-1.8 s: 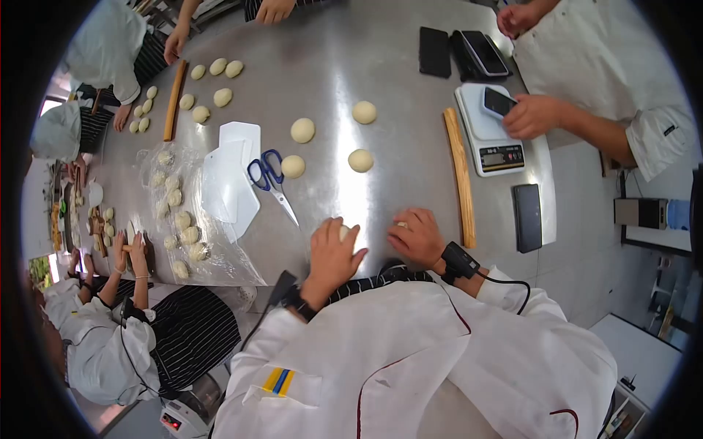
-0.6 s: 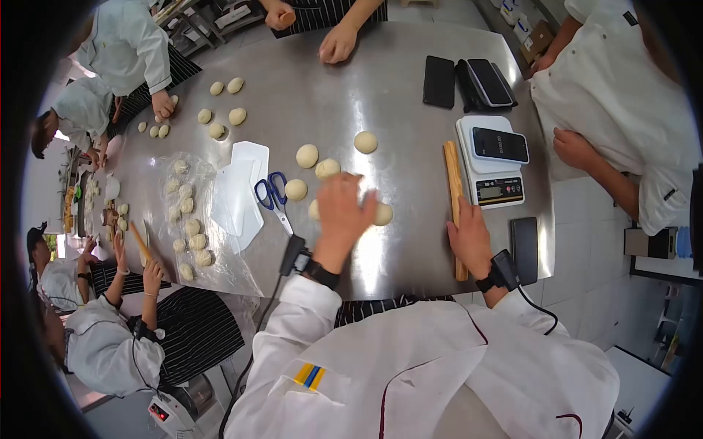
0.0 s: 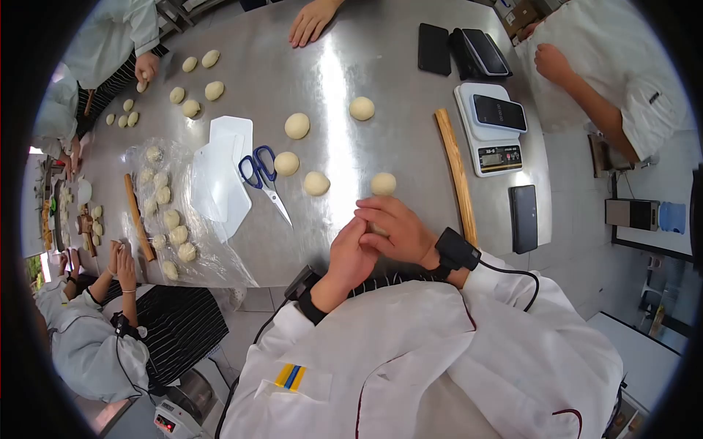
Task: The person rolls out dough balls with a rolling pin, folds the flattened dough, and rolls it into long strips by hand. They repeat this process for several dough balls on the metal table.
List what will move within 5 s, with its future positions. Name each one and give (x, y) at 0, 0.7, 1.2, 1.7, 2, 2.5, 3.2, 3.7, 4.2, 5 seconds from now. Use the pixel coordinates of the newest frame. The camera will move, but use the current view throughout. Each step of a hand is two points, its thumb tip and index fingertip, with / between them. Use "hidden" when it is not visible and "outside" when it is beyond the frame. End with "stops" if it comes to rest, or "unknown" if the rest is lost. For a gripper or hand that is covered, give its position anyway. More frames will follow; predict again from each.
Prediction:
wooden rolling pin: (459, 176) (459, 176) (459, 176) (459, 176) (458, 170) (394, 201) (495, 161) (480, 200) (452, 201) (460, 188)
pale dough ball: (383, 184) (383, 184) (310, 211) (248, 236) stops
pale dough ball: hidden hidden hidden (328, 142) (297, 128) stops
left hand: (364, 219)/(376, 207) (313, 239)/(314, 235) (396, 190)/(396, 177) (256, 233)/(246, 222) (333, 173)/(328, 167) (378, 223)/(359, 193) (424, 219)/(410, 179) (451, 224)/(439, 181) (376, 239)/(358, 209) (343, 138)/(335, 120)
right hand: (364, 242)/(361, 216) (339, 238)/(343, 234) (367, 259)/(373, 253) (327, 152)/(325, 136) (454, 204)/(467, 196) (437, 211)/(435, 190) (498, 214)/(503, 197) (492, 236)/(497, 217) (461, 226)/(463, 220) (458, 215)/(472, 207)

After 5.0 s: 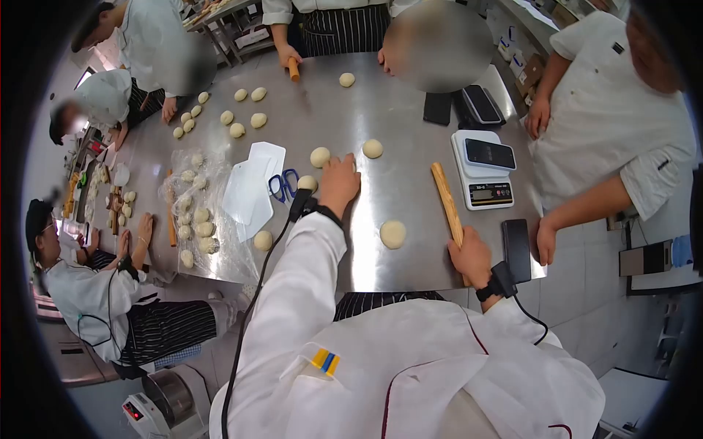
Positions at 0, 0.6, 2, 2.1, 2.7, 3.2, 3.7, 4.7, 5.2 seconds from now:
blue-handled scissors: (288, 194) (288, 194) (243, 179) (241, 189) stops
left hand: (355, 170)/(350, 155) (383, 154)/(378, 140) (244, 163)/(237, 135) (186, 114)/(171, 86) unknown

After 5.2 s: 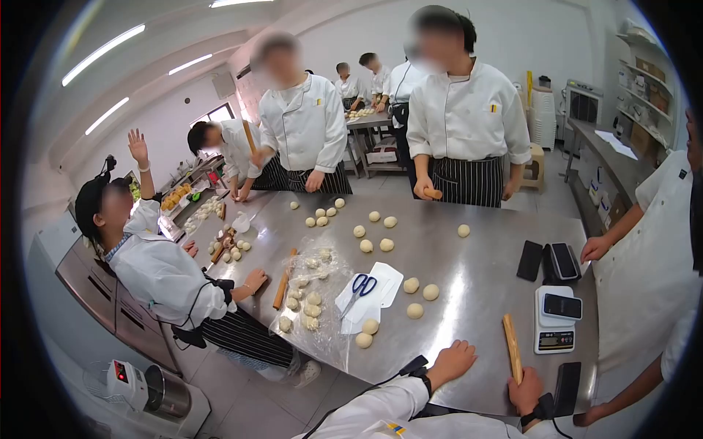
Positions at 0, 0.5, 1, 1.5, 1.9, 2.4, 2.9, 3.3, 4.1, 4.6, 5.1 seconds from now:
wooden rolling pin: (514, 358) (515, 356) (515, 359) (509, 353) (504, 360) (507, 357) (509, 358) (510, 357) (521, 360) (477, 359) (461, 364)
pale dough ball: hidden hidden (460, 360) (457, 357) (457, 357) (457, 356) (460, 357) (460, 356) (467, 348) (465, 347) (459, 348)
left hand: (475, 359)/(469, 353) (455, 380)/(468, 373) (466, 364)/(469, 352) (434, 366)/(435, 353) (446, 362)/(444, 352) (451, 352)/(450, 344) (459, 350)/(460, 341) (461, 349)/(461, 340) (476, 346)/(462, 314) (440, 344)/(430, 318) (444, 364)/(441, 342)
right hand: (510, 381)/(522, 373) (511, 381)/(523, 373) (510, 377)/(520, 371) (508, 377)/(517, 368) (503, 382)/(512, 374) (507, 379)/(515, 371) (509, 380)/(518, 371) (509, 380)/(517, 372) (519, 384)/(528, 375) (494, 377)/(499, 364) (471, 369)/(487, 353)

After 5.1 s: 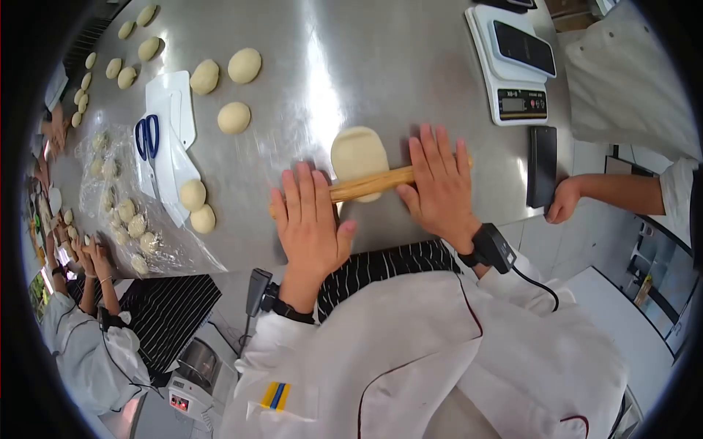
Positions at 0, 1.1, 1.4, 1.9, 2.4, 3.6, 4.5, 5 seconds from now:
wooden rolling pin: (376, 183) (377, 193) (371, 194) (354, 112) (444, 122) (352, 168) (356, 172) (392, 120)
pale dough ball: (359, 162) (362, 167) (362, 167) (360, 171) (367, 174) (348, 179) (351, 179) (353, 196)
left hand: (345, 197)/(317, 158) (342, 225)/(317, 188) (333, 232)/(309, 194) (301, 70)/(281, 38) (364, 113)/(359, 99) (315, 176)/(281, 137) (302, 170)/(270, 137) (330, 217)/(287, 189)
right hand: (396, 184)/(415, 143) (407, 210)/(418, 169) (401, 218)/(400, 182) (390, 37)/(404, 15) (463, 157)/(483, 142) (391, 160)/(400, 119) (394, 143)/(404, 104) (458, 145)/(462, 128)

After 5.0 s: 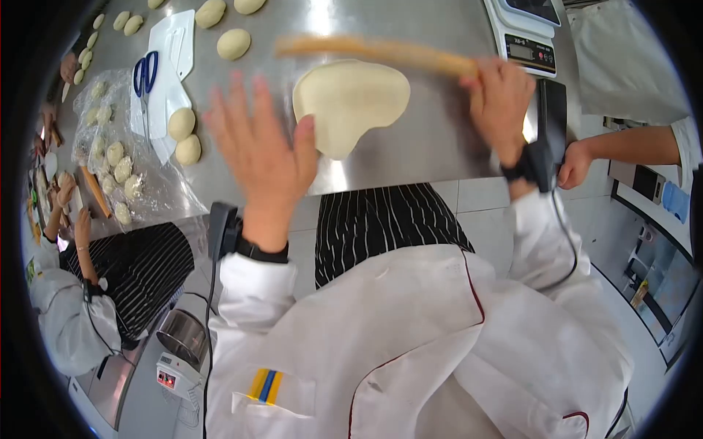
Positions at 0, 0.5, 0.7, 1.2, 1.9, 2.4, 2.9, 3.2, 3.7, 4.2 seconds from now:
wooden rolling pin: (395, 52) (409, 58) (409, 58) (375, 92) (360, 56) (358, 60) outside stops
pale dough ball: (349, 104) (352, 103) (351, 103) (345, 103) (350, 96) (353, 92) (357, 96) (355, 104) (350, 132) (364, 174)
left hand: (322, 131)/(277, 90) (381, 201)/(363, 145) (378, 193)/(362, 137) (292, 121)/(282, 86) (296, 28)/outside (304, 56)/(283, 26) (347, 71)/(327, 34) (343, 128)/(349, 67) (343, 173)/(341, 109) (353, 193)/(353, 157)
right hand: (465, 78)/(469, 60) (373, 185)/(373, 139) (371, 182)/(368, 137) (398, 109)/(399, 73) (394, 7)/outside (399, 40)/(412, 11) (370, 45)/(373, 11) (369, 98)/(355, 53) (378, 151)/(358, 105) (393, 173)/(376, 155)

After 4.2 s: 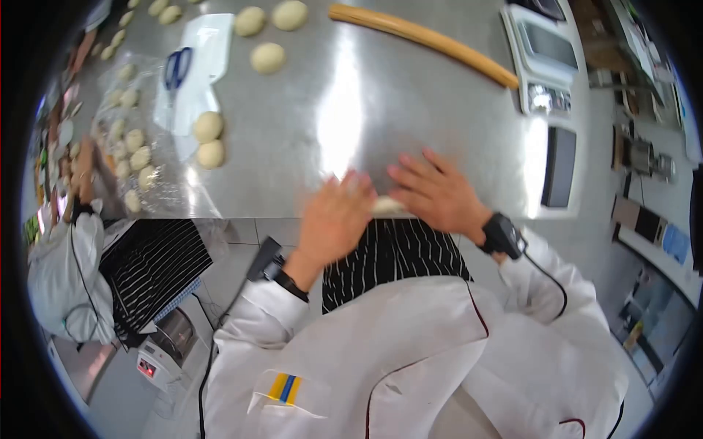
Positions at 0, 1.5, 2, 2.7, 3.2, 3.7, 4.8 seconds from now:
wooden rolling pin: (428, 37) (513, 81) (422, 90) (429, 143) (414, 52) (432, 65) (426, 90)
pale dough ball: (380, 204) (289, 118) stops
pale dough ball: (267, 58) (267, 58) (410, 101) (406, 113) (406, 111) (409, 109) (401, 102)
left hand: (367, 220)/(372, 187) (416, 98)/(388, 46) (392, 45)/(383, 12) (381, 159)/(372, 124) (376, 12)/outside (378, 89)/(367, 60) (390, 96)/(363, 61)
right hand: (407, 206)/(394, 187) (522, 146)/(527, 133) (431, 61)/(445, 34) (463, 158)/(468, 136) (434, 15)/outside (463, 76)/(469, 58) (441, 87)/(457, 58)

